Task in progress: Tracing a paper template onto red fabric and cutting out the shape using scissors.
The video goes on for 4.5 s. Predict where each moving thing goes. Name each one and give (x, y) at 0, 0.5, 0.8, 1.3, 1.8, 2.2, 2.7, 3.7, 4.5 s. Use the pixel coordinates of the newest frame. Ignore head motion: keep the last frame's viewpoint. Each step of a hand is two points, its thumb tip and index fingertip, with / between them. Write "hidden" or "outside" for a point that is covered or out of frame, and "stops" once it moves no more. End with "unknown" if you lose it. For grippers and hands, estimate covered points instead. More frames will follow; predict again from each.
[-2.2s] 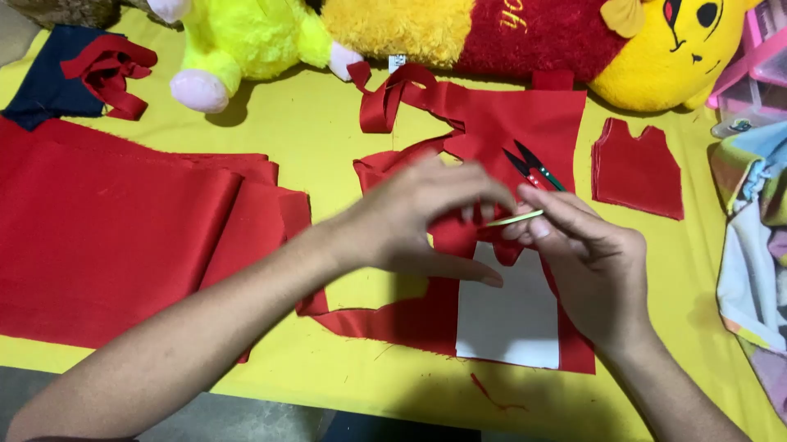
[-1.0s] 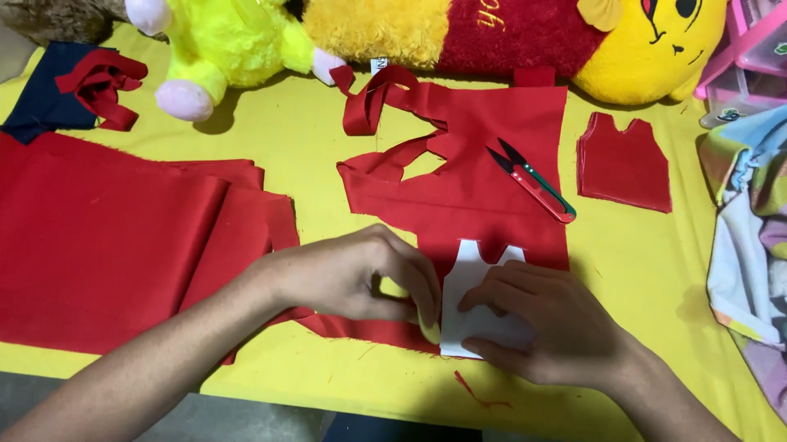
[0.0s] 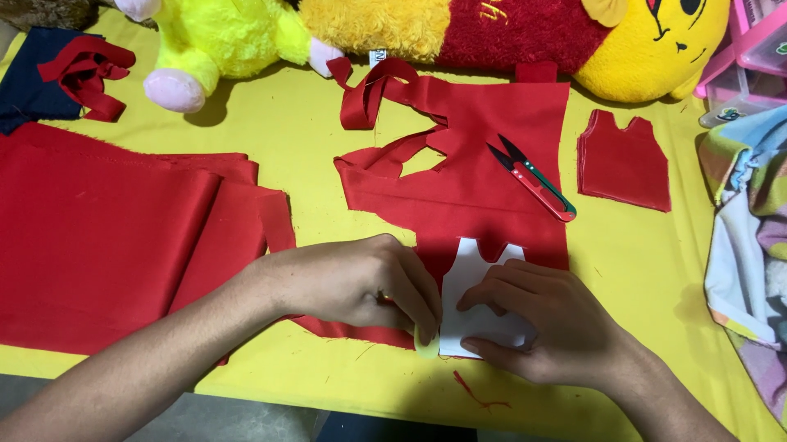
pale yellow tailor's chalk: (427, 343) (429, 316) (430, 288) (438, 237) (448, 207) (456, 215) (452, 220) (450, 225) hidden
left hand: (429, 335)/(430, 346) (428, 310)/(434, 322) (425, 285)/(439, 290) (434, 236)/(446, 238) (457, 211)/(445, 202) (459, 214)/(469, 208) (455, 226)/(458, 218) (455, 234)/(442, 233) (442, 261)/(434, 258)
right hand: (466, 344)/(462, 308) (465, 344)/(462, 311) (466, 343)/(461, 308) (467, 344)/(464, 310) (465, 343)/(462, 308) (466, 342)/(464, 308) (468, 347)/(461, 268) (468, 349)/(465, 265) (469, 351)/(464, 274)

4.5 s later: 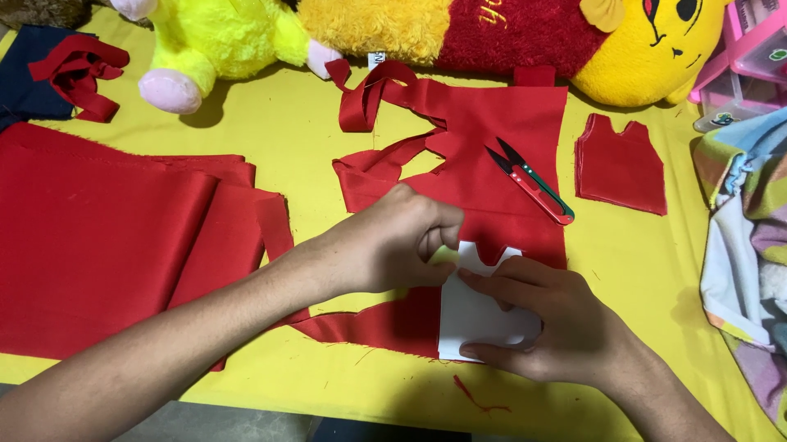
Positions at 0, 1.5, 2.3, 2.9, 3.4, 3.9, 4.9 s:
pale yellow tailor's chalk: hidden (474, 193) (666, 217) (675, 212) stops
white paper vest template: (484, 309) (519, 298) (667, 263) (692, 264) stops
red fabric piece with trailing strips: (486, 217) (486, 217) (486, 217) (486, 217) (491, 224) (482, 204) (530, 187)
red and green thread snips: (532, 184) (532, 184) (532, 184) (536, 163) (574, 171) (592, 176) (656, 141)
left hand: (443, 264)/(435, 262) (471, 201)/(487, 182) (481, 169)/(465, 157) (427, 180)/(411, 185) (456, 194)/(452, 196) (445, 146)/(440, 146) (487, 218)/(490, 87)
right hand: (468, 354)/(464, 277) (532, 269)/(539, 223) (652, 225)/(702, 192) (553, 186)/(555, 176) (543, 177)/(561, 179) (562, 163)/(569, 204) (603, 147)/(622, 166)

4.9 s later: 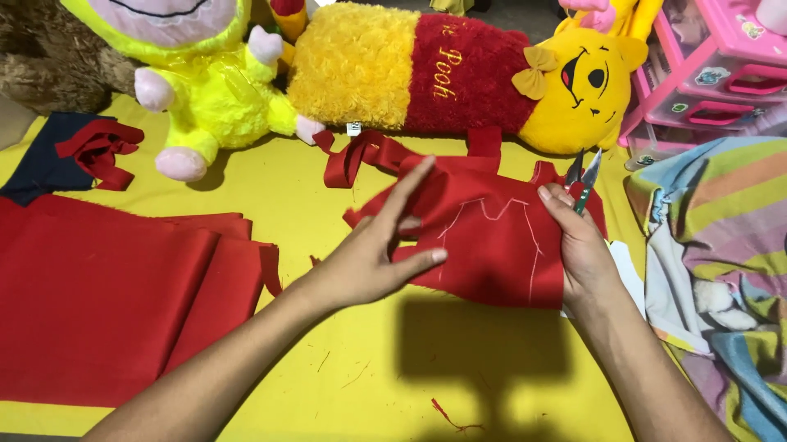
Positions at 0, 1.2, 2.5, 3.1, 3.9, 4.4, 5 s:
red fabric piece with trailing strips: (486, 227) (440, 194) (434, 185) (437, 195) stops
red and green thread snips: (582, 184) (501, 228) (457, 239) (460, 237) stops
left hand: (442, 256)/(433, 155) (448, 229)/(418, 144) (438, 222)/(418, 161) (451, 232)/(430, 168) stops
right hand: (544, 191)/(561, 205) (474, 229)/(474, 265) (474, 244)/(446, 272) (471, 241)/(479, 278) (471, 248)/(458, 233) (471, 249)/(457, 231) (477, 244)/(454, 235)

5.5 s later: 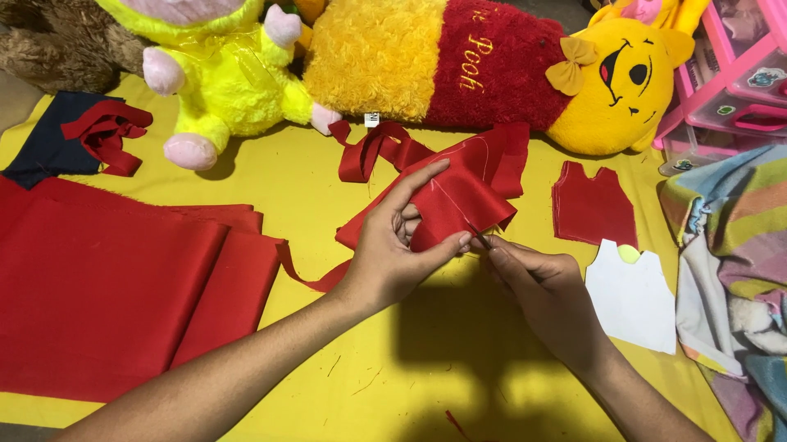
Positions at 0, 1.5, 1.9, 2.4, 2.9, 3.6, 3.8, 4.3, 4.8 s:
left hand: (470, 236)/(449, 163) (471, 239)/(452, 165) (473, 242)/(453, 167) (475, 243)/(455, 169) (479, 246)/(461, 172) (480, 254)/(468, 178) (479, 253)/(469, 178) stops
right hand: (496, 252)/(474, 241) (497, 256)/(479, 242) (494, 253)/(472, 247) (492, 251)/(481, 276) (494, 250)/(505, 289) (493, 250)/(515, 293) (493, 249)/(517, 293) stops

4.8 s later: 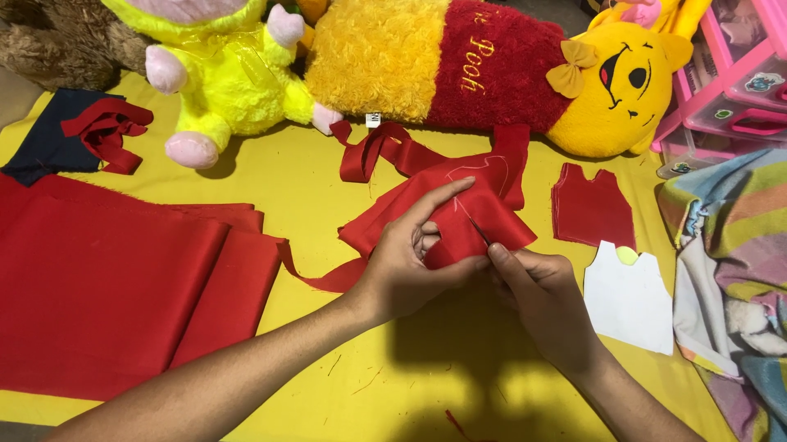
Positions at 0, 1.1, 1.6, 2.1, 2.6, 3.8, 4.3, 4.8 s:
left hand: (484, 258)/(476, 181) (483, 267)/(482, 189) (468, 232)/(460, 183) (474, 236)/(460, 174) (482, 252)/(476, 187) stops
right hand: (495, 249)/(522, 294) (492, 247)/(530, 295) (495, 246)/(530, 291) (494, 248)/(533, 296) (501, 244)/(496, 274) (495, 245)/(498, 276) (495, 245)/(487, 270) (496, 244)/(526, 286)

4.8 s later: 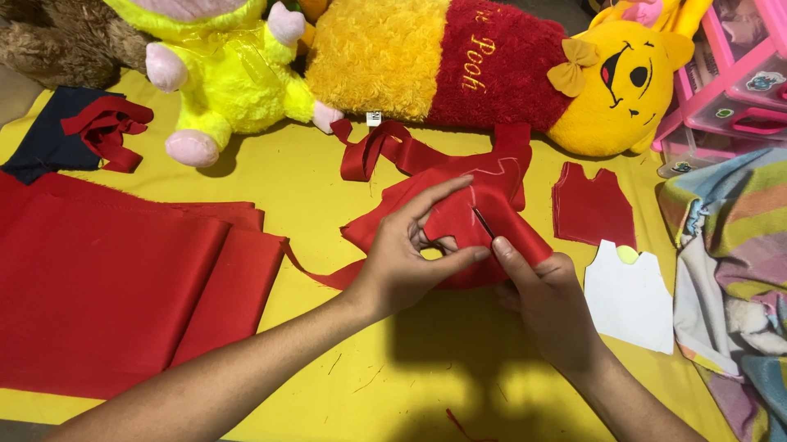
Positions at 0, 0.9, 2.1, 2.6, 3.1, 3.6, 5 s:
red fabric piece with trailing strips: (466, 215) (457, 212) (495, 226) (497, 306) (502, 294) (498, 288) (452, 236)
red and green thread snips: (486, 226) (548, 230) (635, 210) (577, 231) (590, 214) (585, 217) (598, 212)
left hand: (483, 249)/(472, 180) (438, 202)/(441, 158) (437, 178)/(435, 146) (460, 291)/(507, 145) (446, 286)/(507, 185) (439, 258)/(491, 230) (429, 215)/(433, 210)
right hand: (497, 242)/(526, 284) (518, 234)/(507, 264) (590, 210)/(601, 222) (555, 274)/(537, 250) (555, 252)/(570, 250) (546, 249)/(562, 250) (549, 209)/(569, 223)

